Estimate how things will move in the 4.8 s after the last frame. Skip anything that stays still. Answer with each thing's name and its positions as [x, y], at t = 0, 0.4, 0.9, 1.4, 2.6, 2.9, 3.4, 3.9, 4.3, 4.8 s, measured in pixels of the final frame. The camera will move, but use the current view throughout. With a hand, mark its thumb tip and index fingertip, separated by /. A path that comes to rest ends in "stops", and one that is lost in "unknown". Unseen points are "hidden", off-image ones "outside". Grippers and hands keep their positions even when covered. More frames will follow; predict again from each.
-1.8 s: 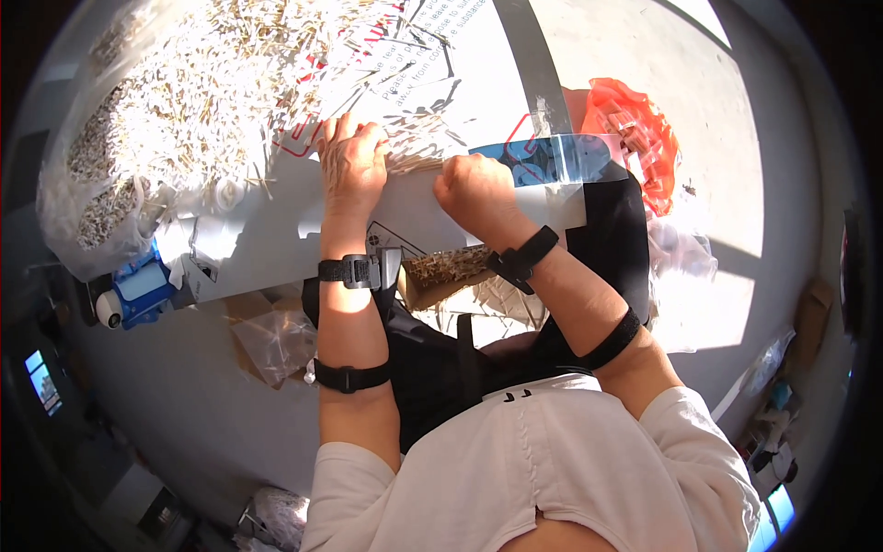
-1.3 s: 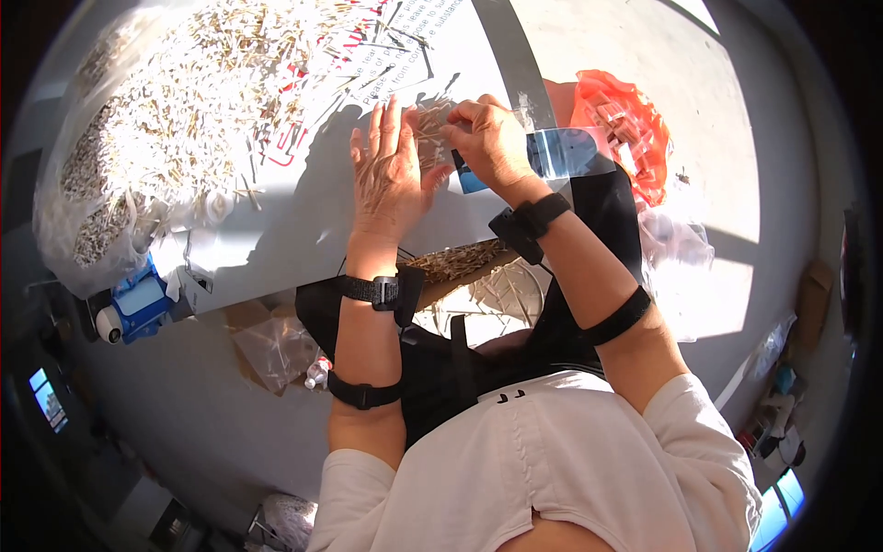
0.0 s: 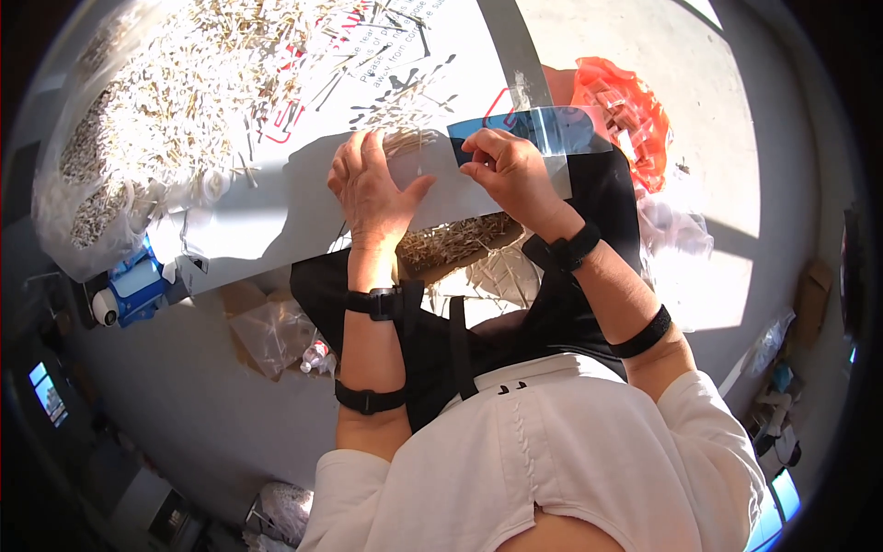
row of cotton swabs: [403, 141] [406, 142] [403, 158] [433, 154] [434, 157] [433, 158] [432, 160] [449, 152] stops
loose bunch of cotton swabs: [407, 102] [416, 108] [391, 89] [395, 82] stops
left hand: [425, 178]/[375, 133] [416, 165]/[393, 144] [390, 170]/[385, 164] [400, 145]/[406, 136] [422, 182]/[419, 169] [415, 176]/[415, 168] [402, 157]/[370, 134] [423, 157]/[408, 134] [429, 173]/[429, 169] [444, 185]/[442, 170]
right hand: [463, 175]/[468, 157] [442, 126]/[433, 104] [422, 79]/[420, 73] [469, 159]/[469, 124] [473, 143]/[466, 133] [461, 133]/[456, 132] [463, 116]/[455, 93] [483, 128]/[478, 117] [477, 151]/[475, 144] [485, 138]/[485, 130]

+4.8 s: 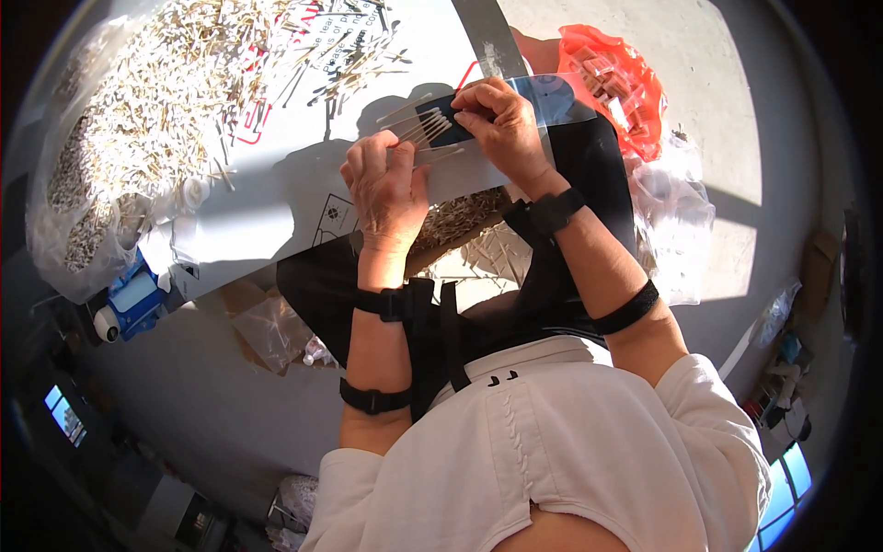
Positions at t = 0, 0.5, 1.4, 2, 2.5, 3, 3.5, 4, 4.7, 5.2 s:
left hand: [419, 168]/[414, 153] [418, 160]/[410, 142] [366, 104]/[336, 70] [348, 94]/[336, 77] [424, 112]/[412, 118] [368, 115]/[370, 96] [389, 101]/[387, 94] [374, 116]/[376, 109] [399, 124]/[394, 125] [405, 126]/[394, 102]
right hand: [458, 115]/[456, 108] [440, 125]/[434, 116] [399, 76]/[407, 54] [446, 83]/[450, 76] [442, 80]/[446, 71] [459, 102]/[462, 91] [437, 184]/[452, 178] [439, 176]/[456, 176] [468, 128]/[479, 131] [466, 96]/[458, 77]

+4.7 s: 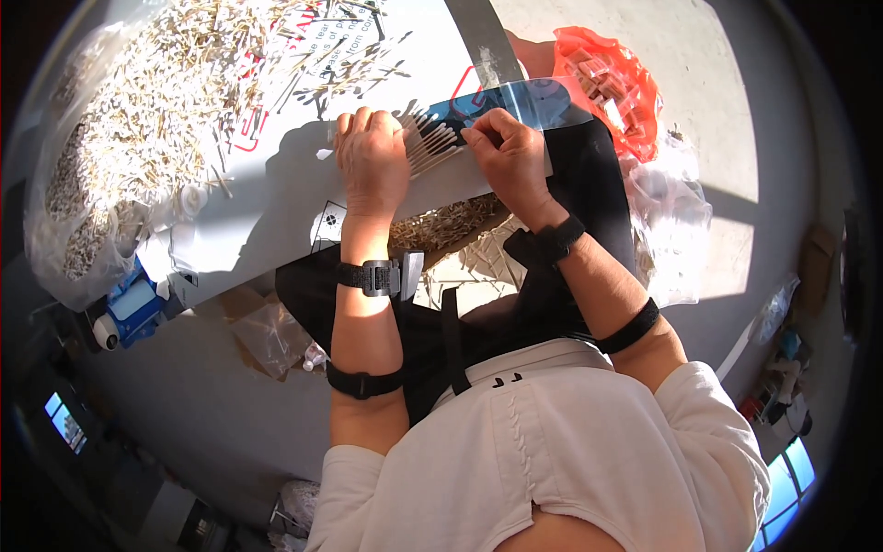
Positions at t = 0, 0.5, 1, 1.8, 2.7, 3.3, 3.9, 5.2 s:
left hand: [397, 129]/[392, 129] [403, 131]/[391, 107] [413, 131]/[412, 125] [389, 111]/[379, 89] [366, 106]/[360, 86] [391, 115]/[397, 99] [390, 111]/[381, 89] [413, 114]/[373, 85]
right hand: [466, 132]/[477, 135] [464, 100]/[455, 81] [456, 106]/[448, 99] [452, 110]/[440, 87] [416, 66]/[409, 53] [448, 93]/[439, 89] [454, 102]/[446, 74] [455, 97]/[447, 72]

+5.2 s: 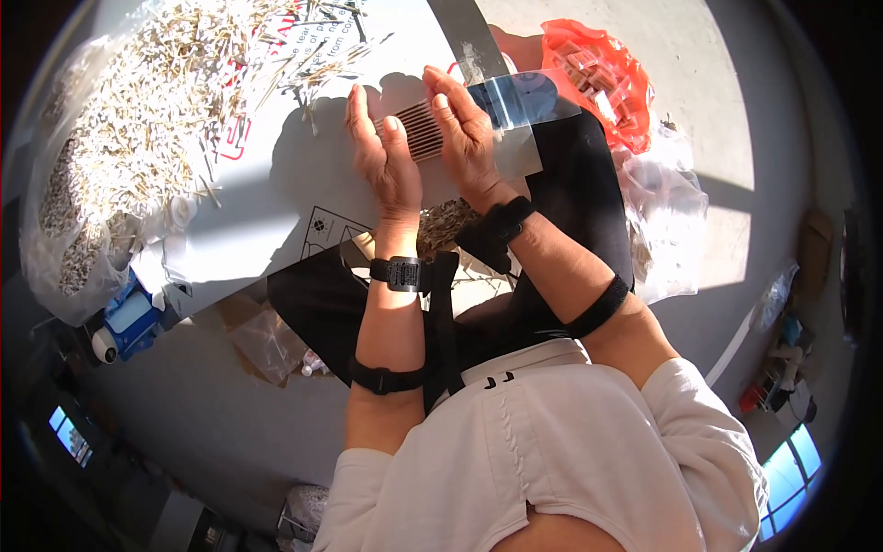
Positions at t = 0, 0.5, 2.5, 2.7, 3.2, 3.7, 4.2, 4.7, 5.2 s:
row of cotton swabs: [411, 134] [415, 133] [420, 132] [420, 131] [421, 132] [426, 134] [432, 135] [428, 133] [424, 123]
left hand: [396, 114]/[357, 86] [399, 156]/[345, 114] [457, 162]/[406, 105] [456, 162]/[405, 106] [455, 162]/[405, 106] [459, 163]/[407, 107] [455, 159]/[410, 106] [446, 152]/[408, 104] [453, 147]/[404, 100]
right hand: [440, 95]/[431, 70] [481, 96]/[467, 82] [448, 126]/[444, 120] [445, 127]/[444, 123] [443, 118]/[441, 116] [440, 103]/[434, 97] [405, 63]/[405, 58] [463, 160]/[444, 106] [446, 124]/[435, 83]

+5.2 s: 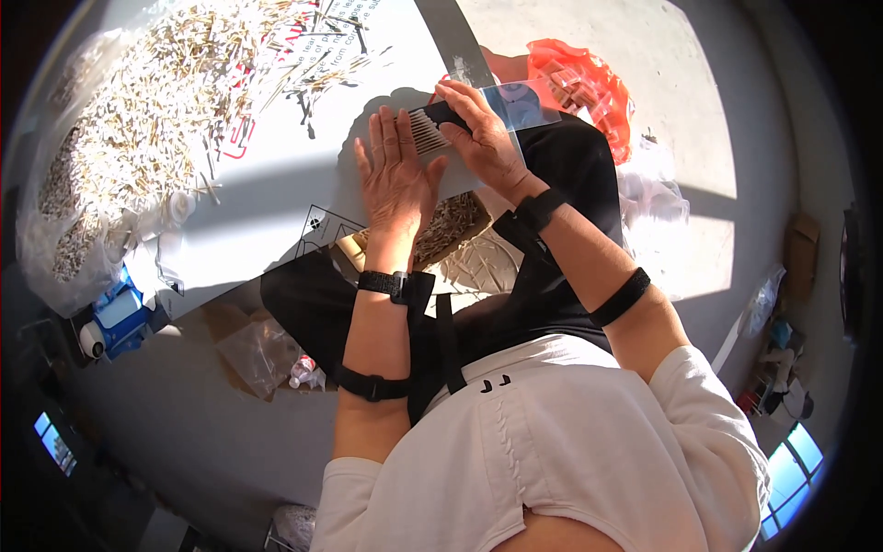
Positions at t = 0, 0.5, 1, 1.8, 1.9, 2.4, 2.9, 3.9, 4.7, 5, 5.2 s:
row of cotton swabs: [418, 131] [417, 133] [420, 133] [450, 119] [450, 117] [463, 112] [471, 118] [486, 115] [486, 117] stops
small clear plastic bag: [520, 105] [520, 105] [520, 105] [536, 103] [532, 101] [496, 113] [495, 113] [514, 107] stops
left hand: [444, 155]/[400, 109] [440, 156]/[399, 112] [442, 156]/[403, 111] [481, 143]/[432, 97] [483, 141]/[434, 95] [493, 131]/[438, 88] [505, 139]/[463, 91] [465, 93]/[431, 67] [331, 96]/[326, 82] [251, 122]/[247, 113] [269, 82]/[268, 68]
right hand: [439, 133]/[429, 94] [435, 135]/[419, 99] [458, 124]/[445, 92] [466, 119]/[465, 119] [458, 115]/[459, 114] [486, 112]/[495, 104] [487, 110]/[493, 105] [508, 92]/[499, 101] [511, 104]/[507, 108] [540, 95]/[527, 105] [548, 98]/[527, 106]

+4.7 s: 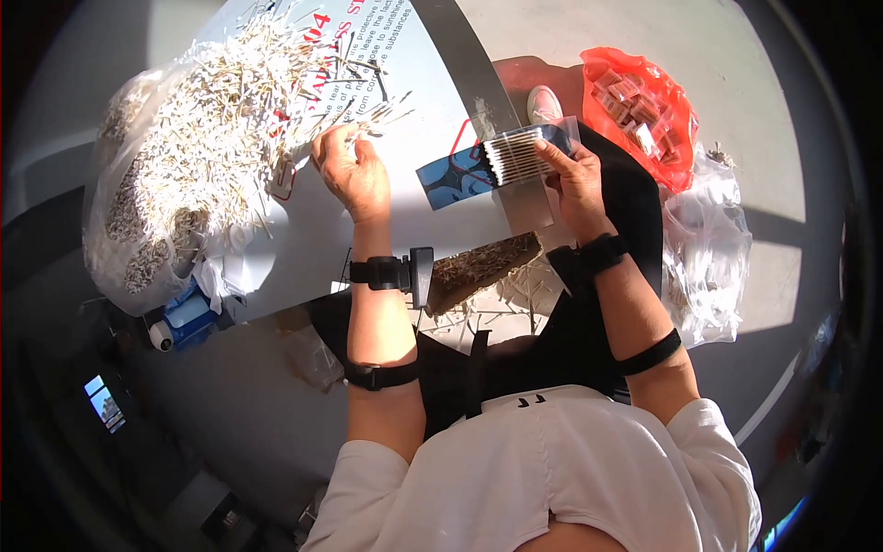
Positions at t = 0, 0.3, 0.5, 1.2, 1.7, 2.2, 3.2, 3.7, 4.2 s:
small yellow pack: hidden hidden outside outside [401, 32] hidden hidden hidden hidden
left hand: [361, 140]/[354, 128] [297, 159]/[292, 152] [306, 124]/[304, 111] [396, 8]/outside [391, 49]/[388, 26] [424, 22]/[424, 25] [437, 20]/[435, 22] [432, 23]/[432, 22] [429, 19]/[431, 18]
right hand: [541, 141]/[540, 143] [576, 126]/[564, 137] [586, 128]/[566, 136] [504, 25]/[501, 19] [421, 42]/[397, 21] [449, 31]/[426, 14] [461, 27]/[440, 11] stops

